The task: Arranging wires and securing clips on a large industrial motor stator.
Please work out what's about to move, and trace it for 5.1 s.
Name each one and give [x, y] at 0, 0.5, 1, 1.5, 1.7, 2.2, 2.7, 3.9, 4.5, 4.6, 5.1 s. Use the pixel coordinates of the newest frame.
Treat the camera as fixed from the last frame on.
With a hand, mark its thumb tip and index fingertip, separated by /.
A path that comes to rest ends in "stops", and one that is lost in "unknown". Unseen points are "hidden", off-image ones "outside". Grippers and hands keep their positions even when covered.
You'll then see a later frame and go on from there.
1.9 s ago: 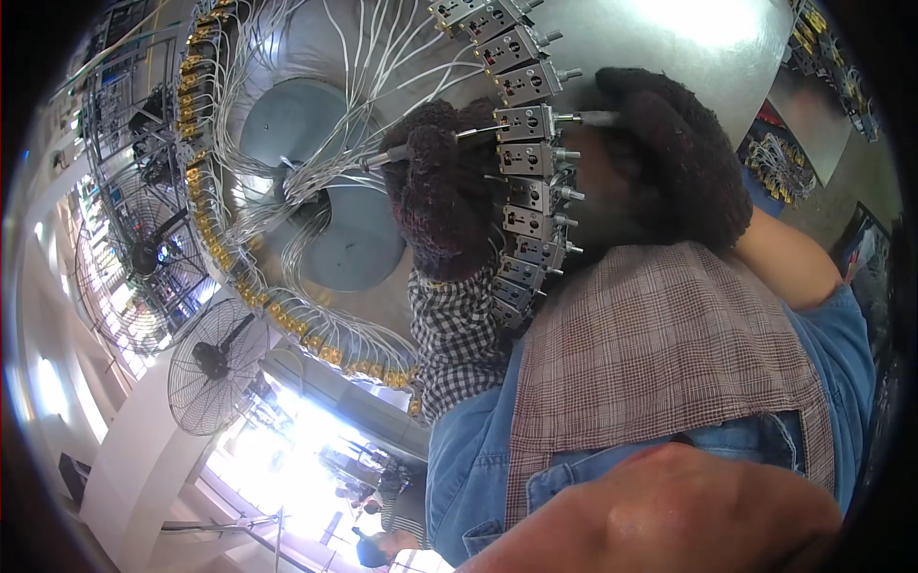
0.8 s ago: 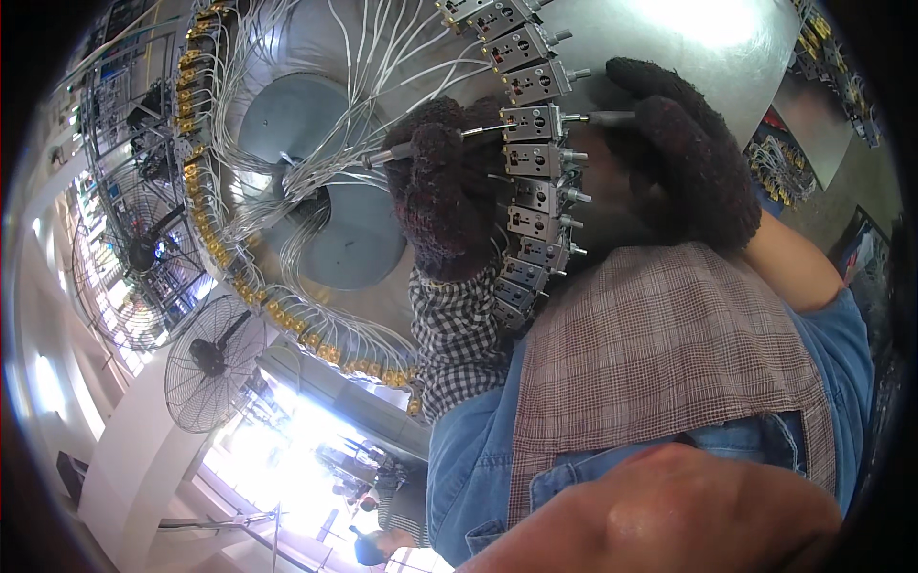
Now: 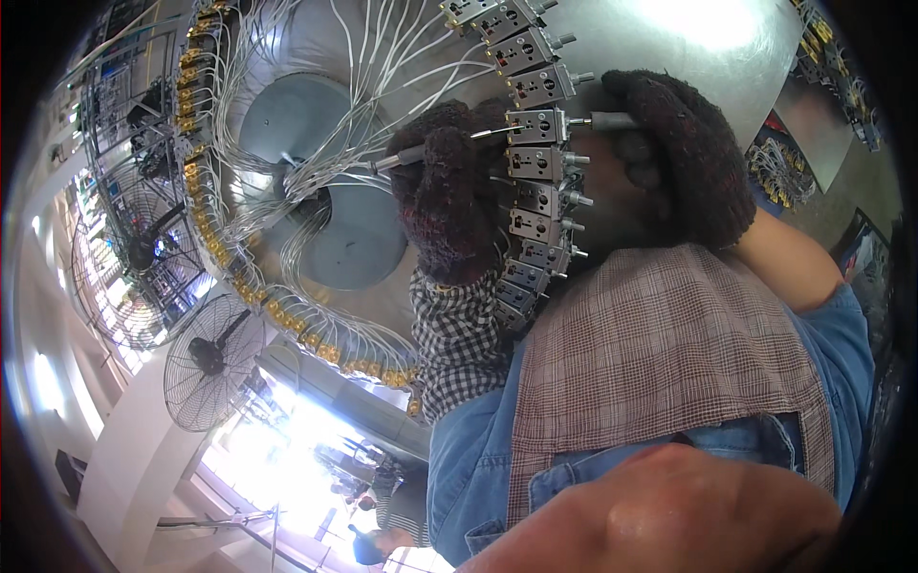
slim metal screwdriver with end cap: [419, 152] [409, 151] [417, 140] outside outside [232, 14] hidden outside outside stops
gray-handled screwdriver: [611, 122] [610, 120] [589, 69] outside hidden hidden hidden hidden outside stops
bundle of wired metal and brass clips: [351, 351] [351, 351] [351, 351] [351, 351] [351, 351] [351, 351] [417, 306] [394, 40] stops
left hand: [436, 133]/[440, 107] [413, 139]/[442, 110] [433, 117]/[428, 103] outside outside outside [314, 225]/[310, 209] outside outside stops
right hand: [638, 149]/[612, 84] [643, 139]/[627, 95] [633, 65]/[595, 32] outside unknown

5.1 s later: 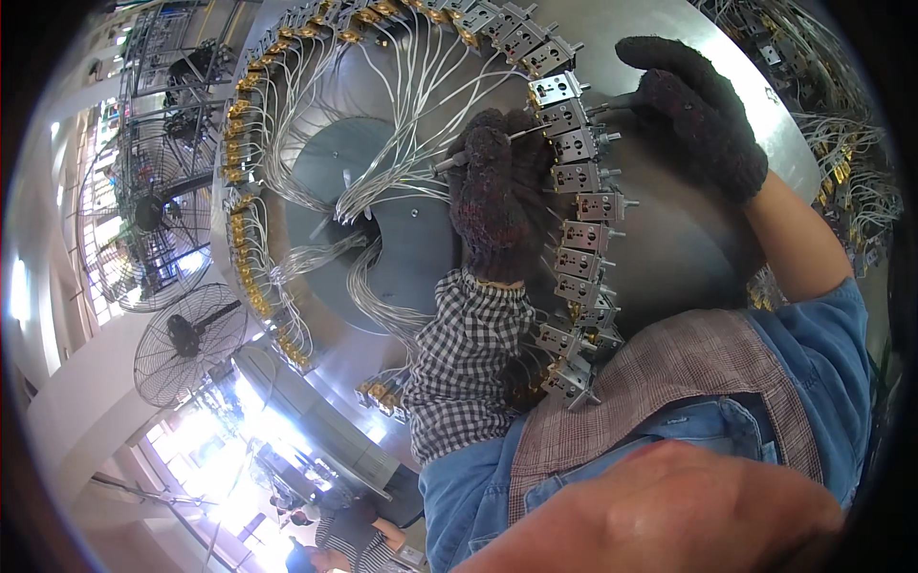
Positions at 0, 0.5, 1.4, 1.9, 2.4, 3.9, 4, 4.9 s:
slim metal screwdriver with end cap: [466, 156] [468, 152] [469, 152] [467, 152] [469, 151] [472, 178] [477, 176] [490, 165]
gray-handled screwdriver: [621, 102] [624, 96] [624, 95] [623, 92] [625, 95] [658, 122] [654, 124] [648, 119]
left hand: [479, 137]/[493, 113] [485, 130]/[501, 112] [484, 131]/[492, 112] [486, 132]/[489, 113] [487, 131]/[489, 114] [484, 149]/[519, 141] [494, 150]/[533, 146] [503, 139]/[523, 131]
right hand: [653, 80]/[626, 50] [652, 66]/[621, 44] [640, 59]/[616, 51] [642, 63]/[618, 51] [646, 59]/[624, 47] [692, 101]/[661, 53] [687, 107]/[656, 56] [675, 89]/[649, 57]

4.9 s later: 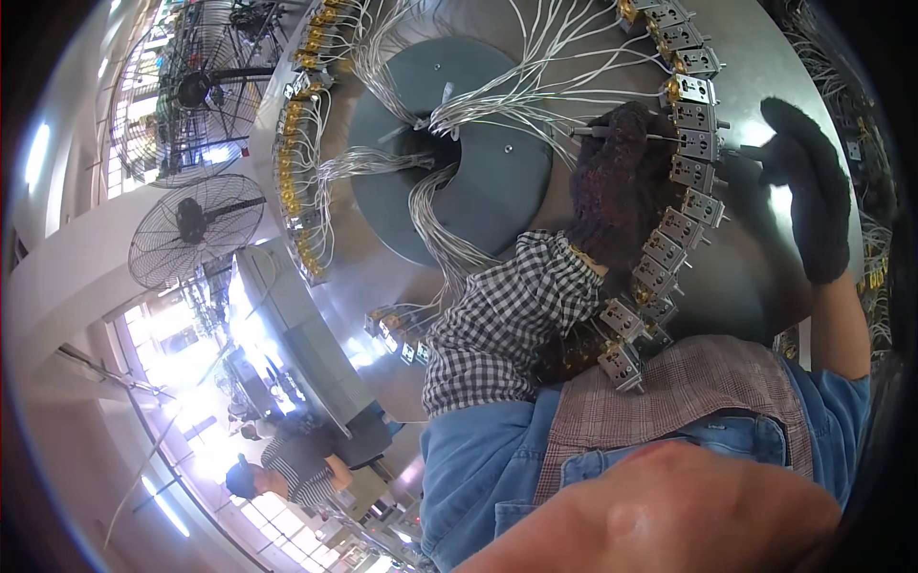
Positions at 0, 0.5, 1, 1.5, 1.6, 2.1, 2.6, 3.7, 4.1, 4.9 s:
slim metal screwdriver with end cap: [605, 132] [601, 133] hidden hidden hidden [598, 133] [595, 135] [601, 136] [583, 161] [597, 156]
gray-handled screwdriver: [753, 153] [747, 150] [752, 148] [762, 147] [746, 146] [747, 153] [746, 153] [751, 157] [741, 197] [735, 194]
left hand: [629, 113]/[644, 115] [627, 111]/[653, 122] [667, 163]/[651, 132] [672, 156]/[665, 134] [655, 156]/[654, 142] [626, 118]/[660, 128] [623, 116]/[658, 132] [635, 119]/[667, 135] [602, 142]/[644, 148] [624, 145]/[658, 159]
right hand: [785, 139]/[770, 103] [783, 134]/[759, 110] [779, 122]/[760, 107] [788, 138]/[773, 103] [776, 136]/[763, 94] [774, 145]/[759, 114] [776, 147]/[759, 110] [782, 157]/[770, 106] [773, 197]/[767, 157] [765, 198]/[765, 154]

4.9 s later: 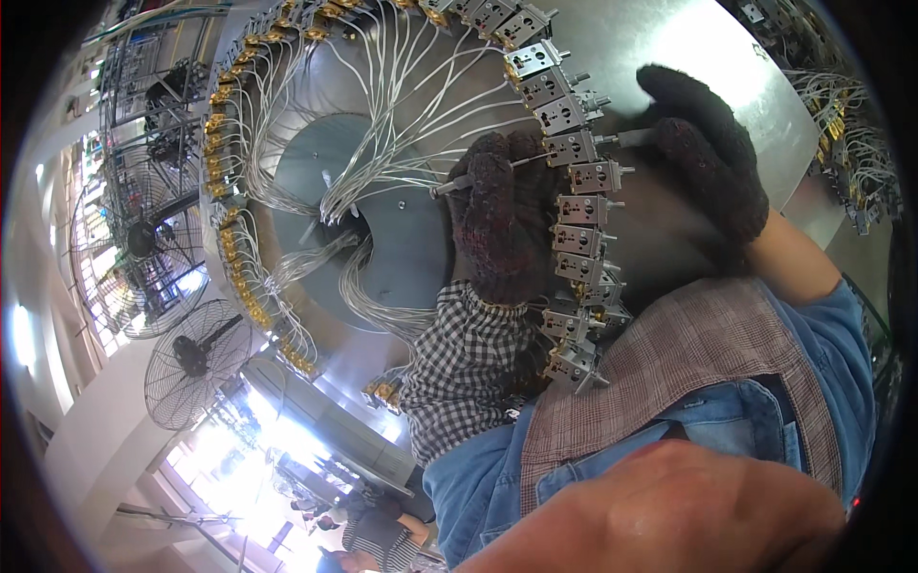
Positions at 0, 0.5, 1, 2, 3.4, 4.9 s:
slim metal screwdriver with end cap: [469, 180] [470, 175] [473, 176] [471, 176] [470, 194] [480, 197]
gray-handled screwdriver: [635, 138] [638, 136] [637, 134] [639, 136] [670, 146] [649, 170]
left hand: [490, 156]/[534, 147] [493, 151]/[516, 139] [491, 148]/[518, 138] [491, 150]/[508, 139] [486, 177]/[513, 159] [506, 182]/[519, 157]
right hand: [669, 125]/[650, 77] [665, 117]/[645, 90] [668, 125]/[644, 91] [670, 127]/[650, 82] [697, 139]/[683, 96] [686, 145]/[656, 133]

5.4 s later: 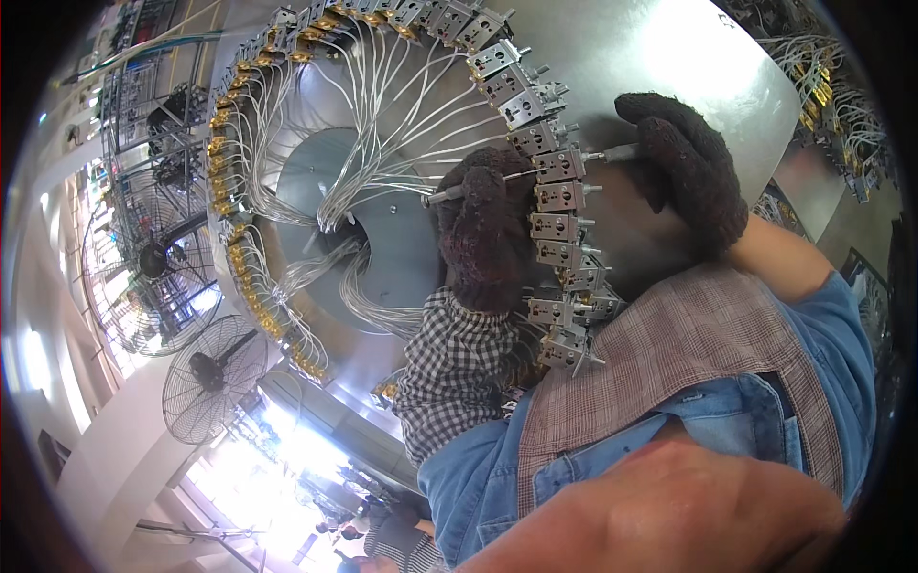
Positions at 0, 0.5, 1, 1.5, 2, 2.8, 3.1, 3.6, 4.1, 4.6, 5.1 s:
slim metal screwdriver with end cap: [460, 192] [457, 191] [456, 191] [458, 191] [461, 193] [455, 189] [449, 207] [455, 216] [457, 210] [461, 213] [456, 208]
gray-handled screwdriver: [621, 152] [621, 156] [621, 159] [622, 155] [620, 153] [619, 155] [643, 172] [623, 190] stops
left hand: [473, 178]/[496, 156] [479, 184]/[493, 171] [478, 187]/[493, 166] [477, 185]/[490, 158] [466, 187]/[486, 166] [470, 181]/[499, 159] [458, 189]/[482, 171] [477, 212]/[488, 182] [480, 204]/[491, 180] [494, 210]/[496, 200] [480, 206]/[496, 175]
right hand: [649, 122]/[621, 113] [665, 142]/[638, 104] [653, 143]/[629, 114] [655, 155]/[634, 104] [650, 127]/[622, 115] [653, 152]/[635, 95] [676, 172]/[663, 115] [653, 193]/[644, 138] [642, 205]/[629, 165] [616, 207]/[631, 176] [628, 206]/[623, 154]

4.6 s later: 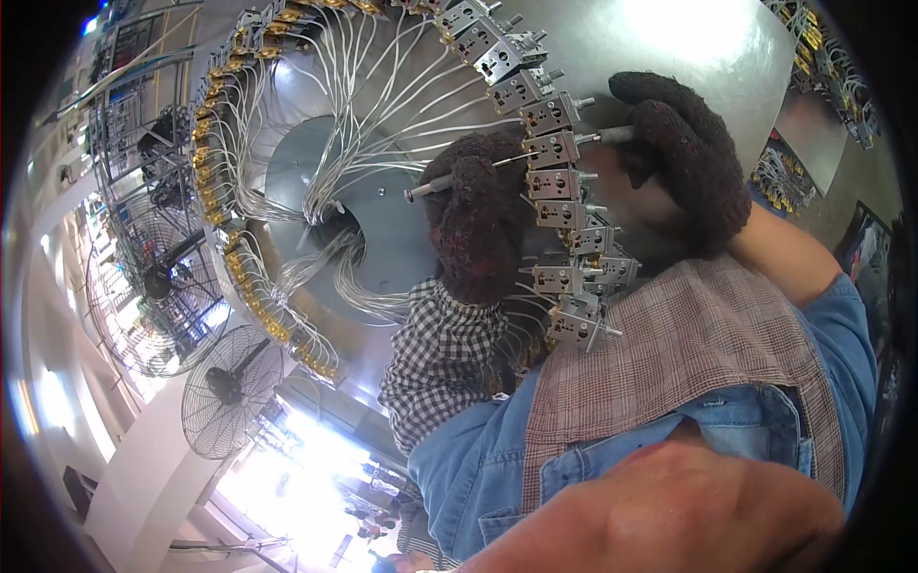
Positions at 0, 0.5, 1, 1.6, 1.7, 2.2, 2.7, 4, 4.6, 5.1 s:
slim metal screwdriver with end cap: [448, 182] [442, 178] [444, 182] [443, 179] [443, 178] [433, 200] [445, 206] stops
gray-handled screwdriver: [617, 135] [617, 134] [616, 137] [617, 136] [616, 135] [639, 159] [618, 178] stops
left hand: [483, 175]/[484, 163] [468, 173]/[482, 138] [480, 173]/[484, 151] [480, 171]/[478, 152] [478, 174]/[478, 147] [452, 187]/[474, 166] [477, 197]/[481, 166] [471, 191]/[471, 164] [469, 189]/[479, 162] [475, 192]/[481, 164]
right hand: [617, 161]/[630, 123] [631, 156]/[617, 100] [646, 145]/[629, 93] [646, 149]/[630, 88] [649, 141]/[628, 80] [674, 156]/[660, 102] [648, 191]/[639, 129] [629, 210]/[641, 159] [631, 230]/[641, 183] [627, 218]/[641, 166]

